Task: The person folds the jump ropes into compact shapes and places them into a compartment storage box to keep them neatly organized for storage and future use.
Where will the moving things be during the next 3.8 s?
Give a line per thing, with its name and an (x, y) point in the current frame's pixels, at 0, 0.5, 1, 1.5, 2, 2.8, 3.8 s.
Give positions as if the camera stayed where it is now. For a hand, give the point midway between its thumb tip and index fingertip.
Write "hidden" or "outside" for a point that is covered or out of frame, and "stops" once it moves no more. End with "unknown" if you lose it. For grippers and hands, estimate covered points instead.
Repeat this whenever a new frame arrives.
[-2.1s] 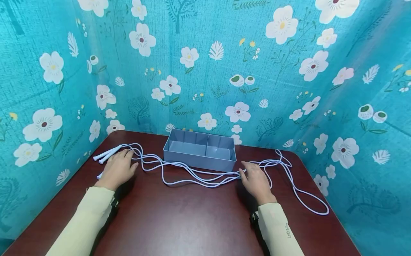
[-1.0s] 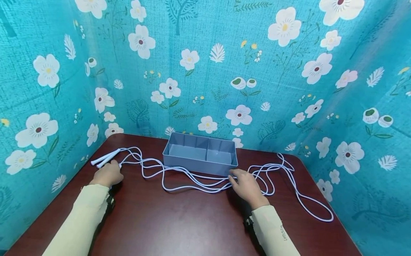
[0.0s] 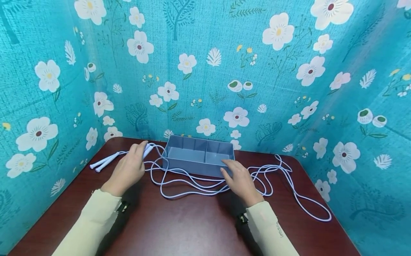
lavender jump rope: (194, 183) (200, 185) (190, 175) (192, 182) (192, 187) (193, 185) (199, 154)
left hand: (147, 151) (173, 163) (186, 175) (192, 183) (194, 196) (194, 196) (178, 162)
right hand: (225, 165) (217, 163) (202, 166) (200, 177) (200, 182) (203, 178) (220, 162)

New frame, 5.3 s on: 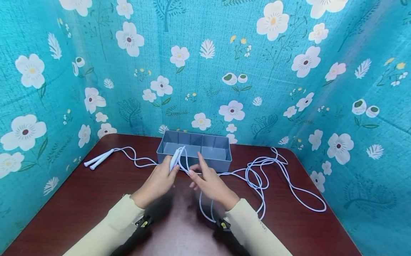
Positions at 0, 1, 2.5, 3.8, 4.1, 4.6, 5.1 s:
lavender jump rope: (184, 164) (185, 150) (190, 169) (187, 159) stops
left hand: (180, 165) (179, 158) (185, 172) (182, 163) stops
right hand: (196, 162) (196, 163) (188, 182) (194, 168) (193, 166) (193, 166) (187, 170)

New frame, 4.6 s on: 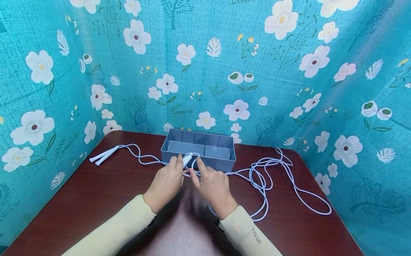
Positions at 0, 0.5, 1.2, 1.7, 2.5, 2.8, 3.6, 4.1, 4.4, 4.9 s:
lavender jump rope: (190, 159) (191, 161) (192, 166) (195, 175) (203, 185) (203, 181) (200, 170) (199, 168) (194, 164) (196, 169)
left hand: (187, 164) (188, 164) (188, 166) (193, 176) (198, 184) (198, 182) (193, 168) (190, 164) (186, 161) (189, 166)
right hand: (197, 165) (191, 169) (189, 181) (195, 186) (204, 178) (203, 172) (197, 175) (192, 188) (191, 192) (201, 177)

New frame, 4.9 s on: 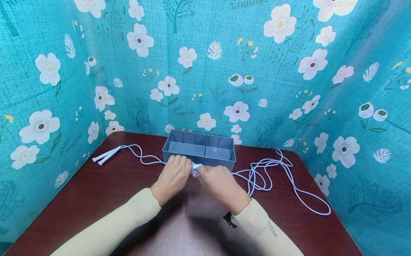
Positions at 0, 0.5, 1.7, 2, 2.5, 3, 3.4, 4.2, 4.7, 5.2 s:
lavender jump rope: (196, 169) (198, 172) (202, 175) (203, 173) (197, 160) (185, 147) (185, 150) (195, 164) (202, 172) (203, 179)
left hand: (190, 165) (192, 170) (195, 169) (195, 167) (189, 156) (177, 145) (177, 148) (187, 159) (193, 167) (196, 174)
right hand: (201, 176) (205, 167) (205, 165) (205, 165) (197, 173) (196, 192) (197, 193) (207, 164) (216, 155) (219, 151)

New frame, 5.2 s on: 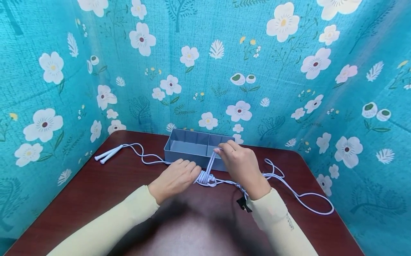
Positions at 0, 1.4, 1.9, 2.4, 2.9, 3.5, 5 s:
lavender jump rope: (205, 178) (195, 157) (192, 150) (194, 148) (199, 160) (202, 168) (201, 167)
left hand: (197, 173) (189, 154) (186, 150) (187, 150) (190, 159) (194, 165) (194, 162)
right hand: (220, 150) (214, 165) (208, 166) (207, 166) (210, 172) (215, 163) (213, 161)

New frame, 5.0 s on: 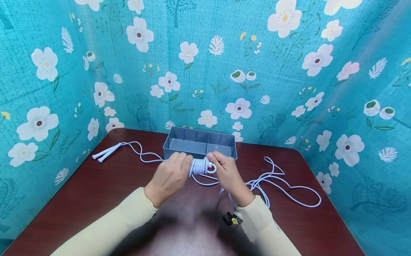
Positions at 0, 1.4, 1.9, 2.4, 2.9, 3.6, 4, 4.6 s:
lavender jump rope: (201, 166) (184, 135) (192, 146) (195, 160) (199, 171) (198, 177) (198, 171) (200, 165)
left hand: (193, 161) (176, 136) (183, 145) (187, 154) (194, 161) (193, 162) (195, 159) (193, 154)
right hand: (213, 161) (203, 168) (210, 174) (208, 158) (209, 154) (208, 156) (204, 162) (195, 173)

